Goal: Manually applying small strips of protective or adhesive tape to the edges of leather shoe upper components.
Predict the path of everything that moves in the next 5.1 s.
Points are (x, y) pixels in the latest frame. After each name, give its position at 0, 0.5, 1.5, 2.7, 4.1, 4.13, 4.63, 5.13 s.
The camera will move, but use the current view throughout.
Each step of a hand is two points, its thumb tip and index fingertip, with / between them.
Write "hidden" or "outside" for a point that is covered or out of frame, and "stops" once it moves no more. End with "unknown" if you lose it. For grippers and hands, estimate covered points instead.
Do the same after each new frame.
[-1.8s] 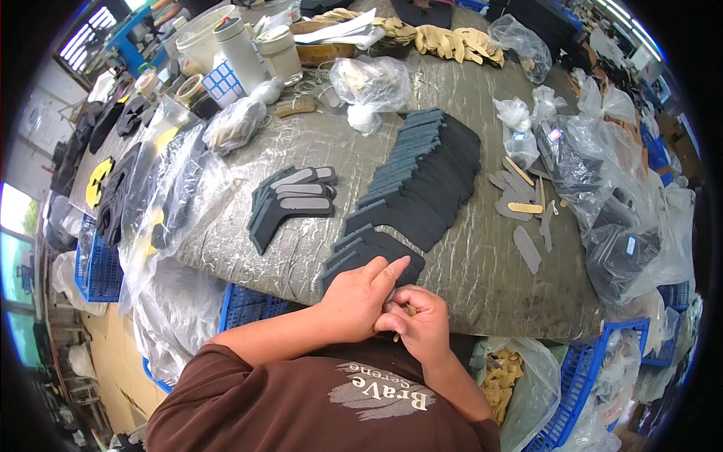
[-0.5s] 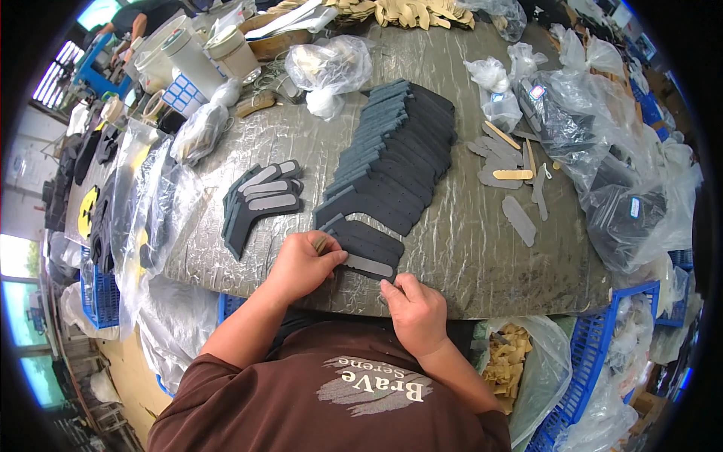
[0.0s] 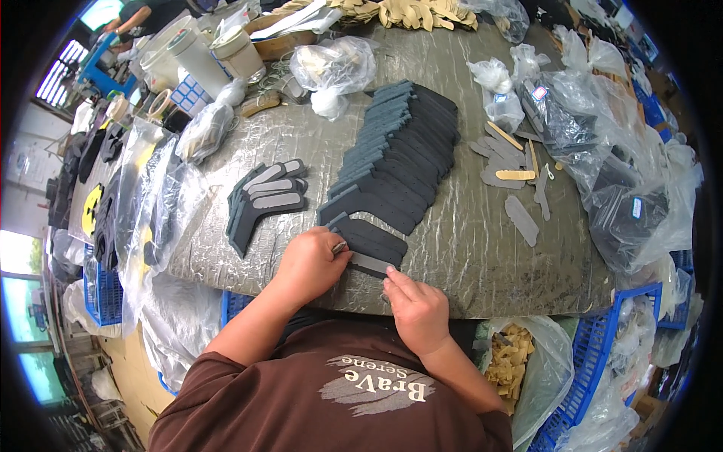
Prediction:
dark V-shaped shoe piece: (367, 269) (260, 221) stops
dark V-shaped shoe piece: hidden (341, 246) (341, 246) (341, 246) (341, 246) (341, 246) (341, 246) (362, 265)
gray adhesive strip: (371, 263) (282, 218) stops
gray adhesive strip: hidden hidden (368, 284) (367, 297) (351, 267) (350, 264) (373, 260) (374, 260)
bunch of paper-backed strips: (338, 247) hidden hidden hidden (299, 266) (296, 265) (326, 245) (331, 244)
tan backing paper scraps: hidden (420, 299) (397, 294) (398, 297) (452, 285) (452, 286) hidden hidden
left hand: (346, 255)/(339, 251) (296, 228)/(274, 195) (370, 310)/(391, 255) (379, 335)/(386, 249) (323, 268)/(320, 270) (322, 267)/(319, 269) (348, 255)/(340, 261) (348, 256)/(342, 259)
right hand: (390, 293)/(390, 285) (417, 274)/(403, 276) (376, 290)/(372, 292) (372, 299)/(371, 299) (425, 281)/(431, 273) (418, 285)/(422, 276) (402, 293)/(394, 280) (397, 292)/(395, 281)

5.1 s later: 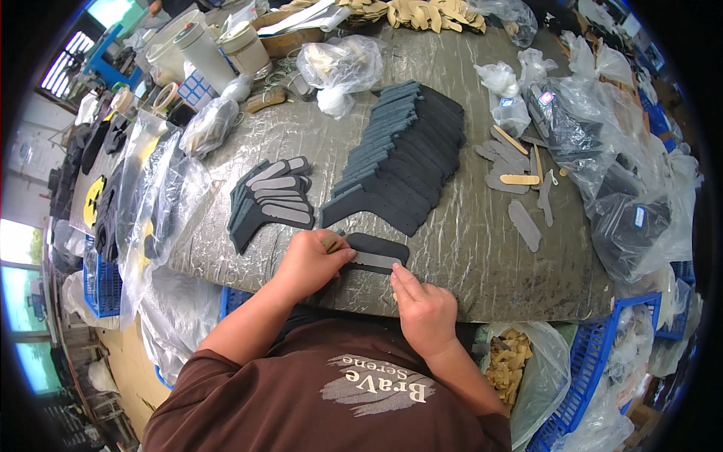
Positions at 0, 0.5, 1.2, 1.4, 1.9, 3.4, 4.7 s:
dark V-shaped shoe piece: (364, 264) (361, 264) (258, 210) (258, 210) (258, 210) (258, 210) hidden
dark V-shaped shoe piece: (367, 242) (367, 242) (367, 242) (367, 242) (367, 242) (352, 267) (254, 211)
gray adhesive strip: (375, 260) (373, 261) (275, 202) (275, 202) (275, 202) (275, 202) hidden
gray adhesive strip: hidden hidden (364, 276) (371, 285) (372, 291) (364, 267) (278, 204)
bunch of paper-backed strips: (332, 243) (337, 249) hidden hidden hidden (317, 258) (243, 197)
tan backing paper scraps: hidden hidden hidden (400, 293) (404, 297) (382, 302) (402, 216)
left hand: (349, 256)/(344, 258) (341, 251)/(337, 246) (351, 289)/(367, 247) (357, 297)/(381, 255) (356, 304)/(384, 262) (337, 267)/(335, 268) (256, 211)/(248, 202)
right hand: (398, 293)/(396, 282) (398, 291)/(397, 279) (371, 285)/(370, 277) (376, 289)/(376, 291) (378, 291)/(378, 291) (384, 301)/(383, 281) (394, 228)/(405, 196)

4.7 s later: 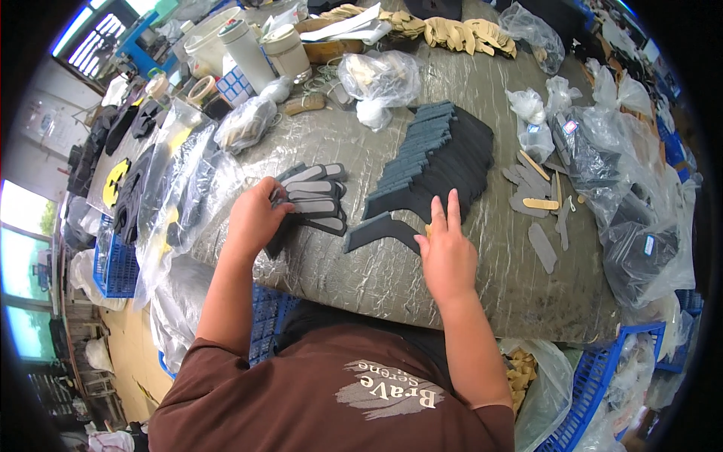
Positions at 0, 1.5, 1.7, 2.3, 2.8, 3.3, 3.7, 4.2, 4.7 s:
dark V-shaped shoe piece: (386, 228) (386, 228) (386, 228) (386, 228) (386, 228) (389, 285) (393, 286) (295, 213) (291, 214)
gray adhesive strip: hidden (397, 297) (390, 301) (384, 272) (404, 284) (401, 283) (404, 284) (319, 206) (311, 206)
bunch of paper-backed strips: (277, 197) (376, 261) (371, 303) (322, 253) (365, 262) (369, 265) (382, 270) (278, 200) (319, 245)
tan backing paper scraps: (429, 231) (424, 311) (418, 306) (465, 307) hidden hidden hidden hidden (431, 301)
left hand: (288, 211)/(281, 202) (384, 274)/(397, 268) (386, 301)/(402, 292) (353, 265)/(348, 262) (381, 273)/(374, 275) (378, 275)/(370, 276) (379, 275)/(373, 268) (294, 219)/(288, 214) (379, 304)/(416, 274)
right hand: (420, 241)/(434, 212) (415, 295)/(411, 295) (403, 305)/(394, 299) (466, 293)/(470, 291) (416, 314)/(417, 304) (415, 315)/(417, 305) (417, 313)/(419, 304) (419, 273)/(424, 258) (407, 298)/(408, 297)

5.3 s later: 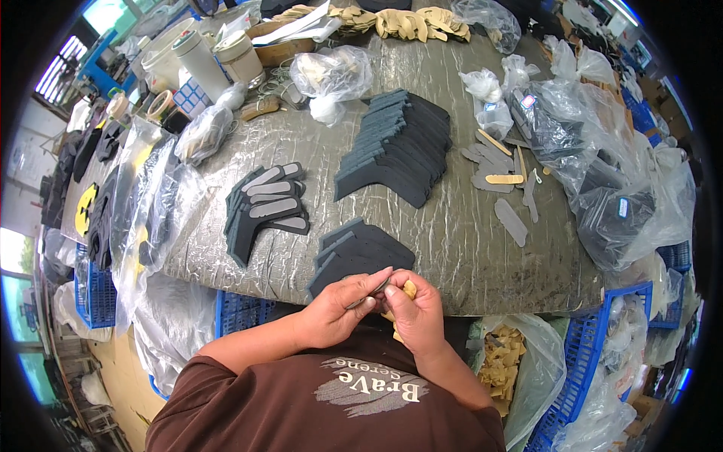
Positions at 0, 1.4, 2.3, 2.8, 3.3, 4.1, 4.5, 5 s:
pile of taped shoe pieces: (264, 200) (264, 200) (264, 200) (264, 200) (264, 200) (266, 204) (262, 172) (262, 172)
dark V-shaped shoe piece: (352, 268) (352, 268) (364, 271) (293, 215) (310, 215) (263, 231) (256, 183) (256, 183)
gray adhesive strip: (371, 294) (372, 267) (373, 267) (298, 206) (315, 206) (282, 230) (275, 177) (275, 177)
bunch of paper-backed strips: (356, 303) (333, 250) (344, 255) (270, 224) (304, 244) (267, 249) hidden hidden
left hand: (372, 305)/(392, 270) (343, 262)/(338, 262) (341, 260)/(337, 256) (277, 225)/(276, 213) (305, 253)/(299, 226) (269, 251)/(271, 234) (297, 223)/(300, 189) (358, 288)/(389, 252)
right hand: (383, 290)/(383, 296) (396, 300)/(395, 288) (398, 297)/(397, 289) (393, 286)/(392, 281) (378, 282)/(379, 270) (379, 281)/(379, 271) (385, 279)/(385, 271) (379, 283)/(380, 286)

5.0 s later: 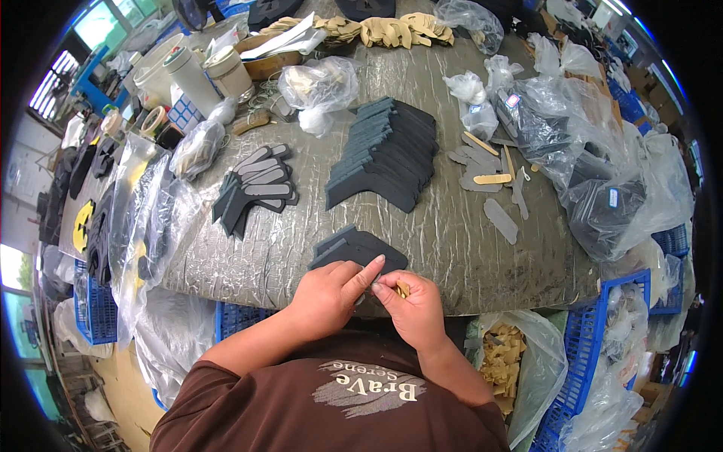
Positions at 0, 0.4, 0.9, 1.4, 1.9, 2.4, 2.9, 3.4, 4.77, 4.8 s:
dark V-shaped shoe piece: (352, 255) (352, 255) (352, 255) (352, 255) (371, 262) (358, 258) (254, 208) stops
dark V-shaped shoe piece: (361, 240) (361, 240) (361, 240) (361, 240) (361, 240) (361, 240) (342, 259) stops
gray adhesive strip: (368, 292) (368, 296) (366, 286) (377, 264) (378, 262) (367, 258) (274, 201) stops
gray adhesive strip: hidden hidden hidden hidden hidden hidden hidden (367, 289) (356, 255) (361, 262)
bunch of paper-backed strips: hidden hidden (336, 291) (334, 273) (333, 258) (333, 244) hidden hidden (309, 248) (310, 247)
tan backing paper scraps: (401, 290) (404, 292) (406, 294) (398, 299) (391, 304) (393, 299) (396, 294) (399, 288) (440, 294) (439, 295)
left hand: (353, 294)/(381, 257) (361, 303)/(385, 262) (360, 292)/(361, 281) (353, 256)/(351, 254) (354, 256)/(351, 254) (337, 250)/(336, 244) (307, 257)/(327, 227) (356, 295)/(379, 254) (332, 264)/(329, 262) (331, 264)/(328, 262)
right hand: (374, 288)/(375, 291) (378, 291)/(379, 291) (411, 280)/(408, 277) (393, 302)/(392, 286) (393, 299)/(390, 286) (394, 293)/(393, 282) (370, 284)/(368, 275) (372, 285)/(372, 287) (445, 266)/(448, 267) (432, 274)/(437, 272)

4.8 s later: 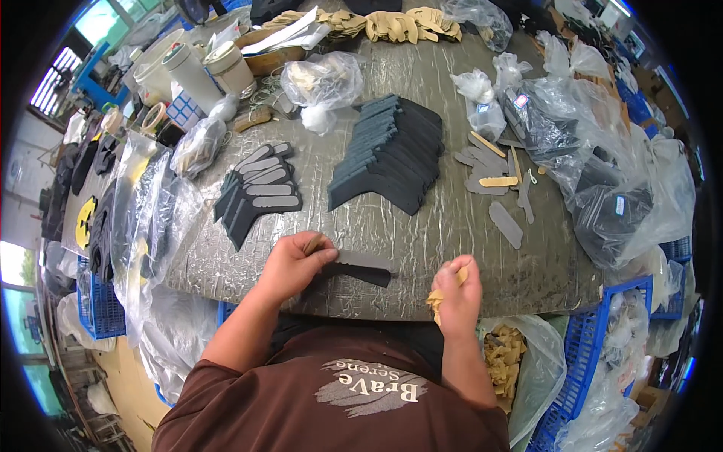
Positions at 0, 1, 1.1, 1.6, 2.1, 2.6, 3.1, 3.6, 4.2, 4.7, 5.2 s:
fanned stack of dark shoe pieces: (390, 151) (390, 151) (390, 151) (390, 151) (390, 151) (377, 185) (381, 190) stops
dark V-shaped shoe piece: (345, 271) (355, 265) (356, 265) (250, 204) stops
gray adhesive strip: (364, 260) (365, 266) (366, 266) (272, 190) stops
gray adhesive strip: hidden hidden hidden hidden hidden hidden (356, 272) (375, 279) (378, 282) (381, 267) (375, 280)
bunch of paper-backed strips: (313, 243) (335, 244) (336, 246) (314, 244) (292, 242) (269, 241) hidden hidden hidden (329, 265) (325, 265)
tan backing paper scraps: (442, 295) (386, 304) (387, 302) (501, 375) hidden hidden hidden hidden hidden hidden hidden
left hand: (334, 261)/(330, 259) (341, 257)/(335, 252) (338, 254)/(331, 250) (253, 204)/(243, 199) (262, 223)/(288, 220) (258, 233)/(284, 220) (349, 288)/(359, 258) (369, 293)/(383, 268) (365, 295)/(383, 271) (355, 278)/(347, 275) (347, 275)/(343, 275)
right hand: (435, 273)/(440, 271) (388, 297)/(384, 289) (388, 296)/(386, 288) (516, 359)/(518, 357) (445, 214)/(462, 175) (357, 207)/(385, 148) (364, 275)/(363, 270) (382, 286)/(383, 284) (390, 284)/(387, 283) (444, 256)/(446, 257) (397, 313)/(395, 307)

